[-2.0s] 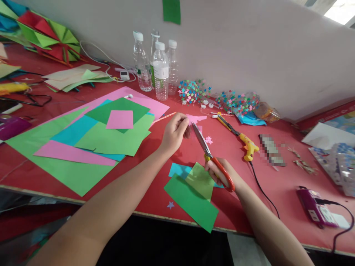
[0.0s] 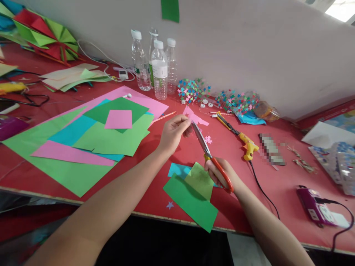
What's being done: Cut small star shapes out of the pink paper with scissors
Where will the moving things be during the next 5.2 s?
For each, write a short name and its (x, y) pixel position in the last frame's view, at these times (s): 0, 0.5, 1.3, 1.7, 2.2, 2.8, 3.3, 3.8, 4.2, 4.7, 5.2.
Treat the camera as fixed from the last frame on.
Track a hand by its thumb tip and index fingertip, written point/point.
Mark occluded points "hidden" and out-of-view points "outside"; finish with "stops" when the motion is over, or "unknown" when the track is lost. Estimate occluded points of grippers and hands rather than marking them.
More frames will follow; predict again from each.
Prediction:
left hand: (190, 121)/(190, 128) (192, 123)/(192, 130) (191, 123)/(192, 130) (191, 123)/(192, 129) (192, 124)/(191, 129) (193, 126)/(191, 131) (195, 127)/(191, 132) (191, 124)/(189, 129) (193, 122)/(193, 127) (191, 121)/(190, 126) (190, 122)/(187, 125)

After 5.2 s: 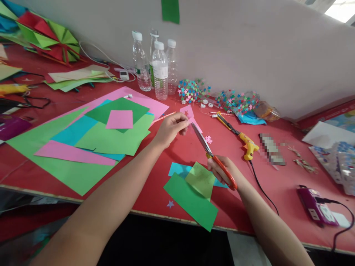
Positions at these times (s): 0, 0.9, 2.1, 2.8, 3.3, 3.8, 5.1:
pink paper with star cutouts: (189, 115) (190, 116) (194, 116) (195, 117) stops

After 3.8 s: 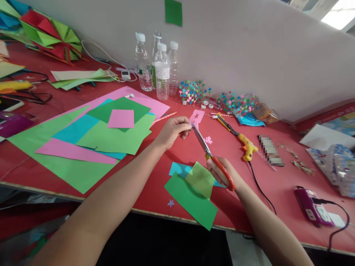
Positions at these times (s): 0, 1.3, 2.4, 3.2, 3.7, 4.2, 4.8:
red-handled scissors: (210, 155) (210, 155) (209, 154) (210, 154) (210, 154) (209, 154) (231, 144)
pink paper with star cutouts: (196, 117) (197, 120) (202, 128) (208, 134) (208, 134) (206, 134) (209, 143)
left hand: (192, 127)/(188, 131) (192, 124)/(191, 128) (195, 126)/(194, 129) (195, 127)/(193, 131) (194, 127)/(193, 130) (195, 127)/(192, 130) (200, 135)/(196, 136)
right hand: (204, 159)/(211, 171) (208, 157)/(207, 170) (206, 156)/(206, 170) (206, 156)/(209, 169) (204, 156)/(210, 169) (204, 156)/(207, 168) (219, 146)/(223, 156)

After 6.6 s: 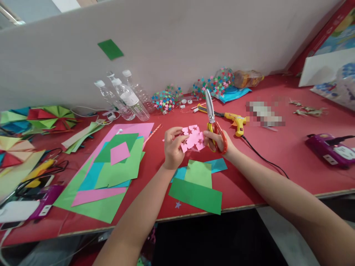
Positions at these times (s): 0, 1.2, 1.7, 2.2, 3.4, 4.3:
red-handled scissors: (213, 124) (200, 141) (194, 148) stops
pink paper with star cutouts: (193, 138) (163, 125) (156, 124) (160, 126) stops
left hand: (190, 142)/(190, 138) (164, 129)/(162, 133) (158, 130)/(156, 132) (166, 133)/(167, 134) (168, 134)/(169, 134) (163, 132)/(161, 132)
right hand: (203, 131)/(208, 140) (193, 153)/(204, 150) (189, 157)/(203, 158) (185, 156)/(197, 163) stops

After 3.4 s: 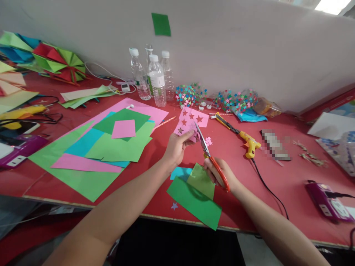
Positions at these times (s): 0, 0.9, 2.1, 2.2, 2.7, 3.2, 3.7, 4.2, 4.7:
left hand: (195, 131)/(193, 131) (190, 127)/(185, 126) (191, 127)/(190, 126) (190, 127)/(190, 126) (190, 126)/(190, 125) (191, 127)/(190, 125) (191, 127)/(190, 125) (191, 127)/(190, 126) (188, 126)/(187, 124)

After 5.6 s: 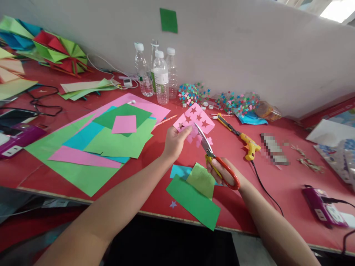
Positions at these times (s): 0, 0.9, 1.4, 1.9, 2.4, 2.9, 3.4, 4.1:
right hand: (210, 159)/(210, 172) (205, 158)/(206, 172) stops

